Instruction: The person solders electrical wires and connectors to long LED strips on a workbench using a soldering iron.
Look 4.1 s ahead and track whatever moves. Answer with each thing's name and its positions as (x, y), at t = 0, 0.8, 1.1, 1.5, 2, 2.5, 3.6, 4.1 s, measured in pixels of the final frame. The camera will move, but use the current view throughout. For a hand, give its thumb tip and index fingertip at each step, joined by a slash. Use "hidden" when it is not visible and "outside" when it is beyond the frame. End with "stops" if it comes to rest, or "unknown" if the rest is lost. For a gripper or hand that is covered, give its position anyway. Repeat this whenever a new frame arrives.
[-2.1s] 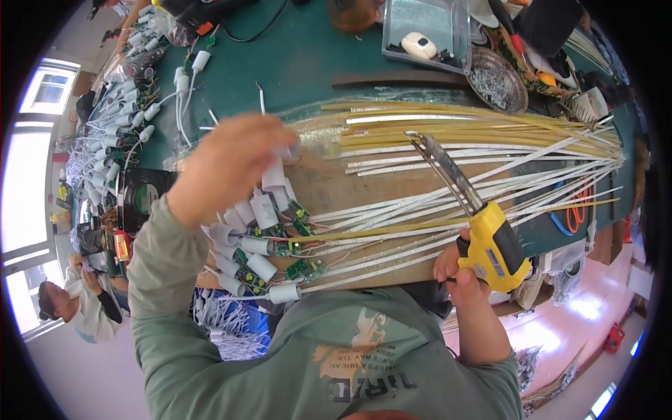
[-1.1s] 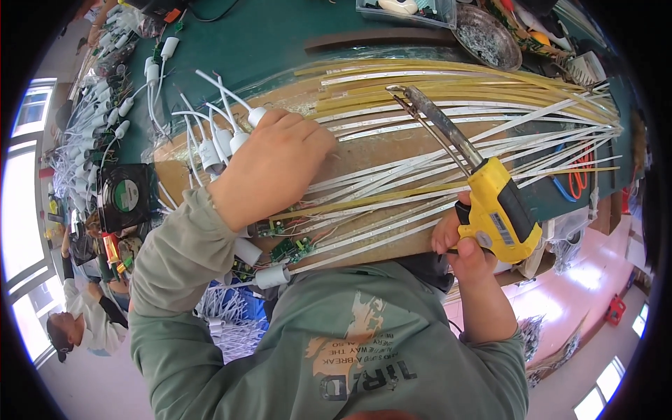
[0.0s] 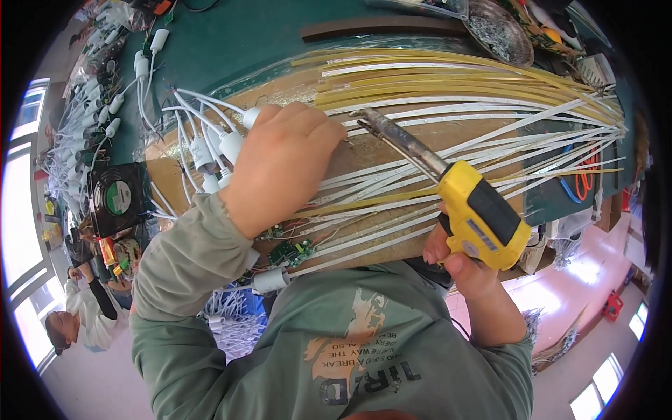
yellow soldering gun: (464, 194) (459, 208) (453, 216) (455, 213) (457, 213) (469, 213) stops
long white LED strip: (472, 115) (466, 129) stops
left hand: (325, 147)/(335, 137) (323, 165)/(334, 152) (325, 166)/(332, 156) (322, 168)/(335, 154) (323, 169)/(335, 154) (322, 169)/(335, 155) (329, 169)/(338, 156) (335, 160)/(336, 153)
right hand: (448, 265)/(438, 202) (441, 273)/(441, 249) (430, 281)/(441, 231) (438, 273)/(443, 231) (441, 273)/(445, 224) (454, 274)/(455, 222) (449, 271)/(456, 228) (449, 268)/(448, 248)

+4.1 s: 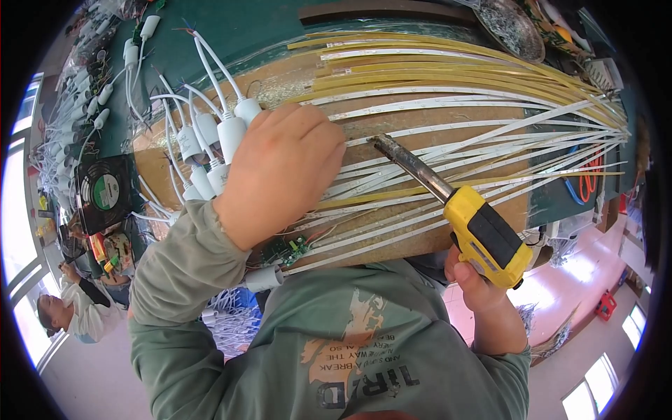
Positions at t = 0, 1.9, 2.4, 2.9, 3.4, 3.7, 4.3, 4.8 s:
right hand: (451, 267)/(449, 246) (455, 273)/(457, 216) (454, 273)/(459, 220) (454, 268)/(457, 220) (454, 266)/(456, 220) (450, 263)/(453, 226) (449, 265)/(449, 232) (453, 267)/(456, 220)

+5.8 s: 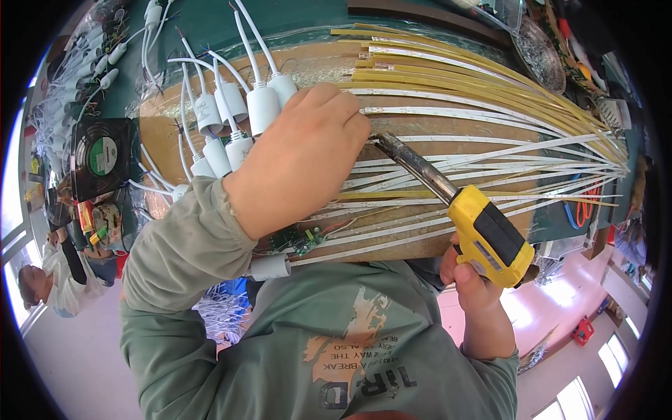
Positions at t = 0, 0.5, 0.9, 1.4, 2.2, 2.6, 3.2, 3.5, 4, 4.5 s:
yellow soldering gun: (474, 214) (478, 215) (473, 210) (485, 213) (505, 212) (505, 210) (506, 211) (508, 212) (524, 208) (521, 202)
white connector with cable and circuit board: (282, 89) (283, 88) (282, 89) (282, 89) (283, 90) (283, 89) (284, 89) (281, 87) (282, 98) (283, 111)
left hand: (349, 142)/(355, 133) (349, 143)/(355, 134) (349, 143)/(355, 135) (349, 143)/(354, 136) (349, 143)/(354, 136) (350, 142)/(354, 137) (350, 144)/(352, 137) (348, 144)/(351, 136) (336, 171)/(342, 146) (362, 200)/(382, 138)
right hand: (454, 271)/(456, 231) (459, 272)/(458, 225) (458, 267)/(456, 227) (472, 271)/(464, 219) (481, 271)/(471, 213) (481, 268)/(472, 211) (481, 268)/(471, 212) (481, 269)/(473, 212) (497, 259)/(488, 201) (492, 253)/(484, 196)

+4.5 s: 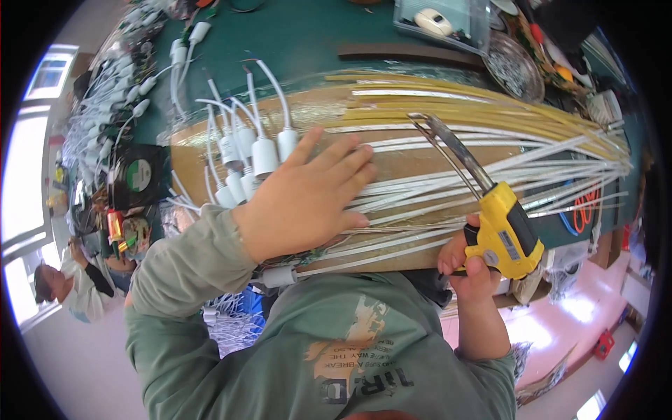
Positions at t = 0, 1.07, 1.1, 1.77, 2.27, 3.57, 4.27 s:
white connector with cable and circuit board: (198, 33) (208, 30) (208, 30) (205, 21) (187, 3) hidden (298, 112)
white connector with cable and circuit board: hidden hidden hidden hidden (242, 22) (262, 33) (262, 33)
left hand: (356, 220)/(370, 167) (205, 49)/(185, 52) (206, 48)/(187, 51) (196, 40)/(186, 35) (169, 39)/(178, 23) (325, 123)/(334, 112) (350, 159)/(358, 151)

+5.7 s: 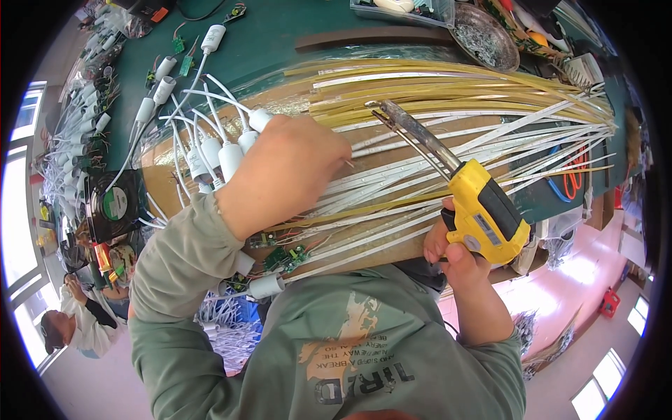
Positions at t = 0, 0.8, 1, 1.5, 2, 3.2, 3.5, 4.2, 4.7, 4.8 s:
yellow soldering gun: (475, 190) (460, 200) (460, 205) (438, 211) (441, 213) (453, 213) (448, 214) (569, 133) (460, 217) (452, 218)
long white LED strip: (472, 130) (465, 126) (463, 127) (458, 129) (453, 129) (448, 130) (453, 130) (467, 128) (453, 129) (451, 129)
left hand: (334, 168)/(339, 161) (321, 166)/(339, 153) (316, 175)/(336, 161) (312, 173)/(328, 161) (316, 169)/(325, 161) (313, 175)/(325, 162) unknown
right hand: (453, 250)/(447, 193) (443, 265)/(440, 208) (445, 268)/(441, 212) (425, 272)/(433, 224) (426, 271)/(436, 223) (440, 268)/(435, 238) (435, 270)/(432, 236) (547, 165)/(552, 142) (442, 273)/(450, 223) (434, 275)/(443, 229)

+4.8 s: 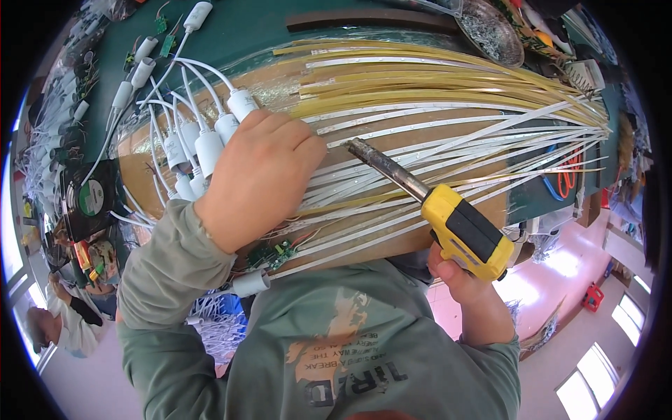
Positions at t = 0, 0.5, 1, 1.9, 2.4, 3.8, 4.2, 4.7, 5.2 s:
left hand: (302, 163)/(315, 151) (303, 163)/(314, 151) (304, 161)/(315, 149) (303, 152)/(314, 142) (302, 159)/(310, 149) (305, 157)/(311, 149) (306, 159)/(312, 151) (309, 159)/(316, 149) (314, 152)/(314, 146)
right hand: (428, 272)/(437, 223) (435, 262)/(435, 237) (433, 262)/(433, 231) (429, 262)/(437, 220) (430, 262)/(434, 230) (443, 264)/(438, 214) (438, 265)/(437, 221) stops

